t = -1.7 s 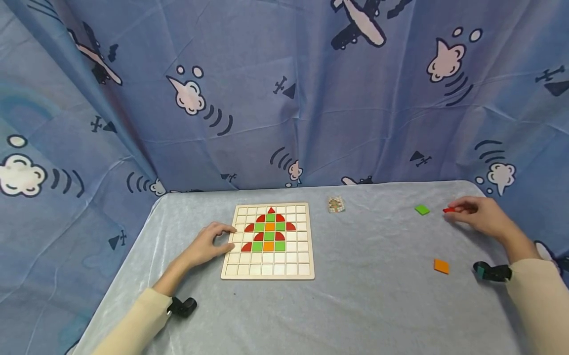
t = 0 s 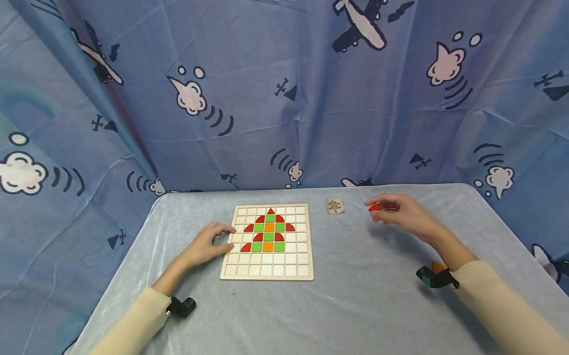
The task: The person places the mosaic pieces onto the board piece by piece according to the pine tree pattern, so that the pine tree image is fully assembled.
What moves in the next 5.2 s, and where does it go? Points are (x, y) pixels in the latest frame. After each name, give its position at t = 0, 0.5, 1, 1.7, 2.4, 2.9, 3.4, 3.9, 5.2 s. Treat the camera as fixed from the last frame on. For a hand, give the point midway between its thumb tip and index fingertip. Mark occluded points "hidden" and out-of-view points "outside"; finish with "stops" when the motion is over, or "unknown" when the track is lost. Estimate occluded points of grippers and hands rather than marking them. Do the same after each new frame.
red quarter-circle mosaic piece: (374, 208) (342, 215) (316, 225) (290, 239) (290, 245) stops
right hand: (377, 210) (348, 217) (325, 225) (299, 239) (298, 243) (297, 245) (298, 246) (298, 246) (317, 231)

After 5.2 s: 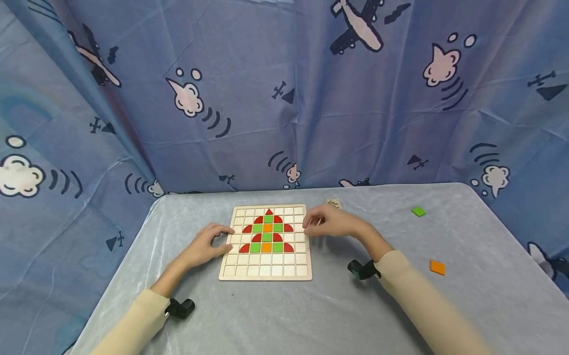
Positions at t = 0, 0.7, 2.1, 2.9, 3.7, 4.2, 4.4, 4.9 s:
green square mosaic piece: (418, 211) hidden (417, 210) (419, 209) (390, 202) (371, 211) (365, 216) (346, 219)
right hand: (315, 231) (393, 210) (423, 208) (425, 212) (395, 203) (377, 213) (371, 216) (353, 215)

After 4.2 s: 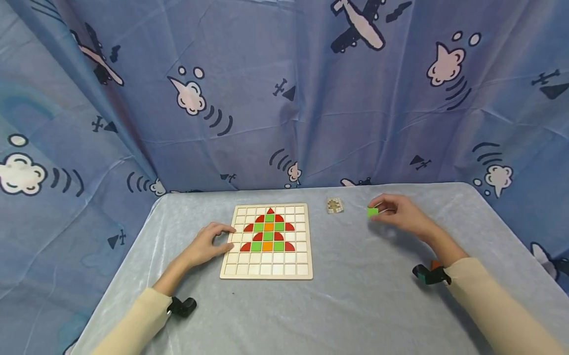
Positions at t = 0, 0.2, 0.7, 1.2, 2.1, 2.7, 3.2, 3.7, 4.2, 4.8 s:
green square mosaic piece: (373, 211) (366, 215) (347, 218) (326, 226) (283, 237) (268, 249) (266, 256) stops
right hand: (379, 213) (372, 215) (355, 214) (336, 224) (293, 234) (278, 245) (275, 254) (275, 254) (276, 254) (282, 247)

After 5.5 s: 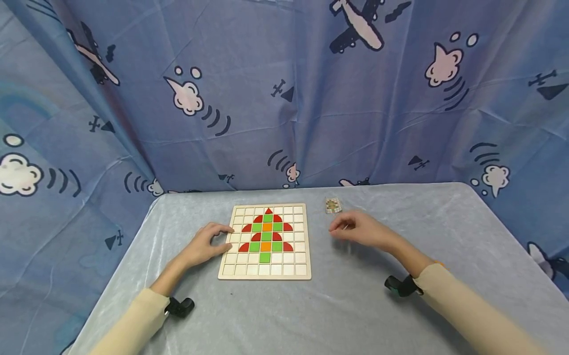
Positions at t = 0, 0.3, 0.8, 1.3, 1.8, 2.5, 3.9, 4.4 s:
orange square mosaic piece: (436, 266) (436, 266) (436, 266) (436, 266) (436, 266) (436, 266) (363, 239) (324, 236)
right hand: (340, 233) (365, 233) (407, 238) (437, 244) (441, 258) (440, 267) (369, 241) (332, 234)

